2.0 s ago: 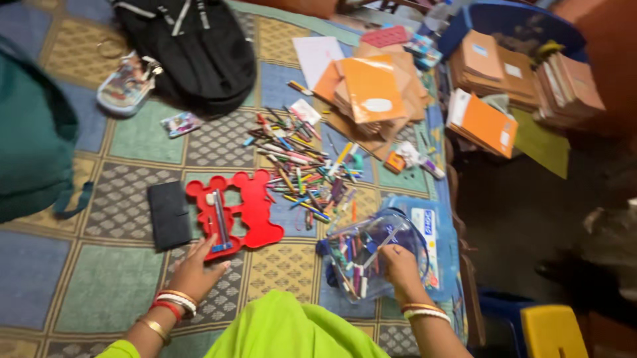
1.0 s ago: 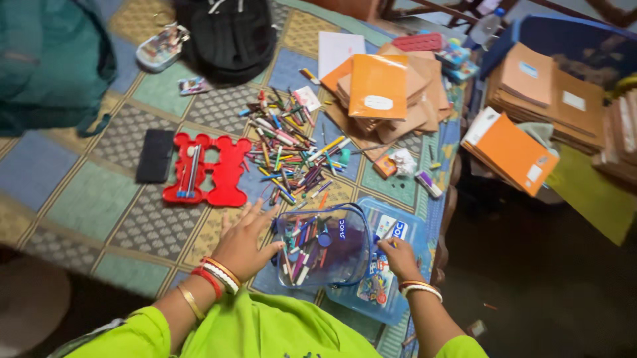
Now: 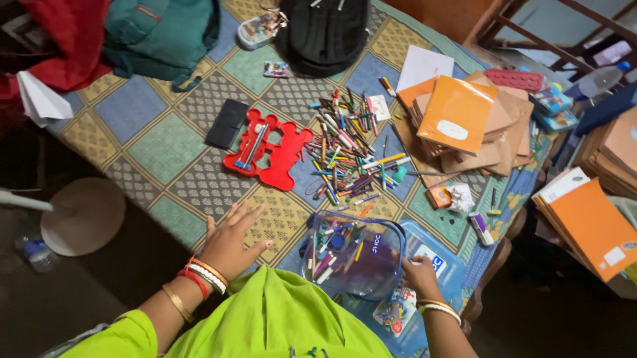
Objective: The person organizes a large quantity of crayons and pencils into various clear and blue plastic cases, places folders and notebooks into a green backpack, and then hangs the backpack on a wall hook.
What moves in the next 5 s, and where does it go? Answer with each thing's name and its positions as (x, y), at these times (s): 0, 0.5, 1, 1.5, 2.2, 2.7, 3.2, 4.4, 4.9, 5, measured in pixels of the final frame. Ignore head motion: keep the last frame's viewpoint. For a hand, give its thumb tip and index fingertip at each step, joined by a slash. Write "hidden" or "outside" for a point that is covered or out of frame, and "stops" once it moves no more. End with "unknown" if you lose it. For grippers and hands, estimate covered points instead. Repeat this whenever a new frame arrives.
clear zip pouch with blue trim: (354, 256) (345, 250) (312, 228) (205, 161) (195, 166) (218, 168) (226, 168) (224, 166) stops
small blue pen: hidden hidden hidden hidden hidden hidden hidden (338, 209) (249, 138) (235, 143)
left hand: (269, 244)/(263, 205) (259, 240)/(251, 203) (207, 209)/(206, 175) (119, 173)/(123, 146) (184, 162)/(169, 141) (197, 162)/(196, 160) (206, 160)/(203, 156) (209, 165)/(200, 163) (217, 162)/(204, 161) (217, 163)/(203, 161)
right hand: (398, 254)/(408, 261) (388, 253)/(393, 263) (357, 229)/(373, 227) (255, 161)/(267, 161) (210, 171)/(228, 155) (321, 185)/(327, 185) (333, 203)/(340, 200) (328, 212)/(337, 217) (241, 147)/(242, 152) (225, 151)/(232, 155)

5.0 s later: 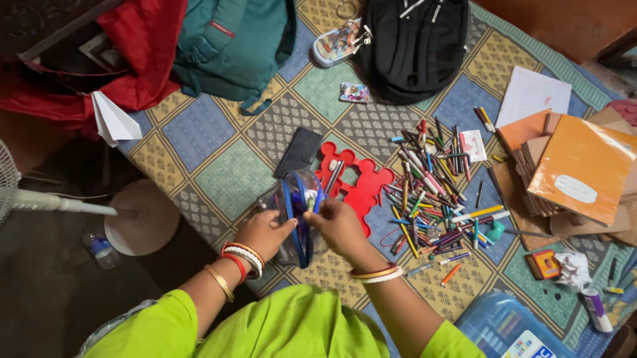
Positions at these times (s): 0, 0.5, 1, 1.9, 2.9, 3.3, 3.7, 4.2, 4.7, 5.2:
clear zip pouch with blue trim: (297, 217) (294, 216) (301, 217) (283, 225) (289, 226) (296, 223) (321, 214) (334, 216) (316, 212) (316, 212)
red Mickey Mouse pencil case: (355, 182) (355, 182) (355, 182) (356, 188) (358, 205) (355, 205) (407, 215) (439, 225) (325, 186) (312, 152)
left hand: (295, 223)/(276, 212) (294, 223)/(282, 219) (296, 223)/(280, 215) (265, 233)/(253, 223) (274, 233)/(263, 224) (285, 229)/(267, 220) (314, 220)/(299, 206) (333, 190)/(328, 183) (310, 138)/(317, 148) (283, 126)/(289, 134)
right hand: (306, 213)/(313, 215) (307, 219)/(312, 217) (382, 231)/(382, 236) (372, 226)/(373, 232) (349, 235)/(379, 219) (348, 236)/(371, 233) (398, 242)/(404, 250) (427, 257)/(431, 266) (343, 231)/(349, 223) (338, 208)/(337, 202)

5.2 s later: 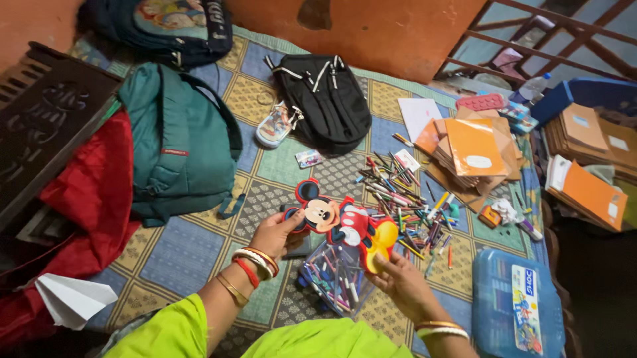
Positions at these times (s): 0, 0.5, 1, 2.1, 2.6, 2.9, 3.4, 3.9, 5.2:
clear zip pouch with blue trim: (336, 276) (336, 276) (336, 276) (336, 276) (336, 276) (336, 276) (344, 259) (350, 267) (385, 257)
red Mickey Mouse pencil case: (342, 223) (348, 227) (359, 237) (480, 282) (493, 297) (484, 295) (498, 299) (520, 301) (520, 301)
left hand: (298, 214)/(302, 218) (306, 226)/(308, 230) (317, 237)/(321, 239) (462, 277)/(445, 255) (493, 298)/(455, 266) (481, 294)/(445, 265) (419, 275)/(391, 256) (352, 246)/(335, 232) (557, 346)/(566, 330)
right hand: (379, 255)/(371, 251) (392, 254)/(386, 252) (386, 275)/(387, 263) (534, 323)/(522, 314) (527, 334)/(520, 328) (511, 328)/(509, 326) (521, 318)/(537, 320) (491, 292)/(498, 290) (446, 261)/(444, 254)

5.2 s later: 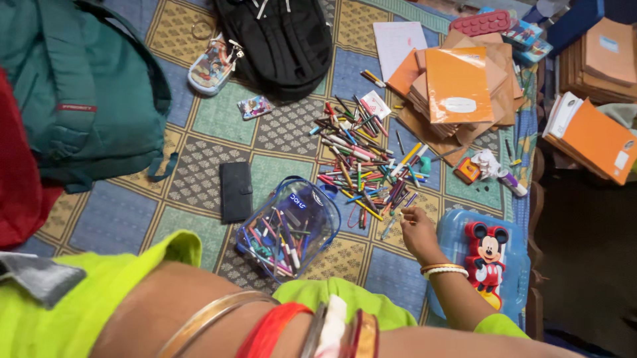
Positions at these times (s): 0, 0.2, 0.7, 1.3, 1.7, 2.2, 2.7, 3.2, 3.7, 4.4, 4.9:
clear zip pouch with blue trim: (289, 229) (289, 229) (289, 229) (297, 226) (300, 229) (299, 233) (296, 229) (294, 231) (288, 234) (281, 242) (288, 241)
yellow and white marker: (406, 158) (406, 158) (406, 158) (406, 158) (406, 158) (405, 157) (419, 158) (376, 171) (338, 199) (282, 261) (282, 261)
left hand: outside outside outside (277, 230)/(275, 193) (299, 209)/(297, 176) (310, 211)/(306, 180) (304, 212)/(301, 183) (297, 218)/(293, 186) (281, 224)/(285, 195) (269, 229)/(279, 206) (273, 228)/(282, 204)
right hand: (404, 220)/(404, 212) (405, 223)/(406, 214) (405, 227)/(406, 217) (412, 222)/(413, 212) (402, 202)/(405, 188) (387, 180)/(394, 168) (413, 174)/(419, 172) (396, 181)/(394, 179) (354, 194)/(356, 190) (302, 219)/(308, 206) (353, 193)/(349, 189)

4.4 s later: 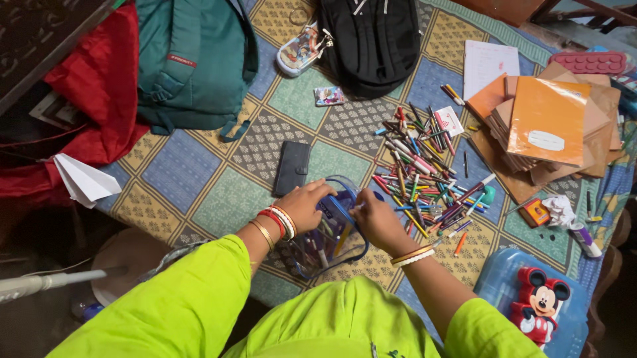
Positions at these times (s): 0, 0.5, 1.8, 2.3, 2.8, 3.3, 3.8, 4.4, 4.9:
clear zip pouch with blue trim: (324, 229) (332, 230) (348, 217) (349, 218) (344, 221) (338, 225) (335, 228) (350, 221) (368, 210)
maroon marker with white cap: (477, 188) (477, 188) (479, 185) (479, 188) (426, 200) (355, 229) hidden hidden hidden
left hand: (318, 213)/(333, 193) (321, 213)/(335, 192) (336, 202)/(351, 183) (339, 201)/(351, 183) (333, 205)/(347, 184) (326, 210)/(341, 188) (327, 211)/(345, 187) (353, 213)/(371, 184) (374, 198)/(390, 169)
right hand: (351, 212)/(360, 201) (408, 201)/(404, 196) (453, 203)/(460, 194) (459, 204)/(461, 203) (405, 218)/(408, 213) (372, 223)/(365, 217) (431, 240)/(427, 234) (472, 254)/(476, 245) (488, 223)/(502, 213)

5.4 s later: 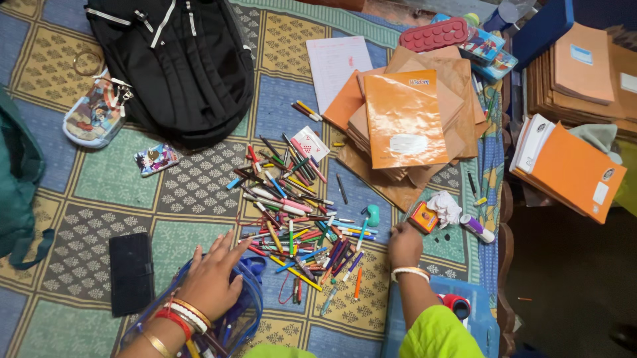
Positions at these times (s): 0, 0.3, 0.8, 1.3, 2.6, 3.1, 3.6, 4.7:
clear zip pouch with blue trim: (217, 310) (217, 312) (217, 311) (215, 321) (189, 347) outside (182, 355) (196, 342)
thin grey paintbrush: (406, 214) (384, 198) (359, 200) (369, 225) (198, 325) (225, 306) (199, 338) hidden
left hand: (240, 278)/(250, 236) (237, 279)/(247, 237) (231, 281)/(239, 239) (220, 285)/(236, 250) (185, 332)/(192, 306) (180, 341)/(188, 313) (185, 339)/(192, 311) (192, 329)/(203, 294)
right hand: (393, 228)/(396, 227) (391, 220)/(392, 210) (365, 215)/(370, 203) (369, 238)/(369, 233) (225, 318)/(225, 304) (251, 299)/(251, 294) (234, 329)/(236, 316) (328, 309)/(331, 284)

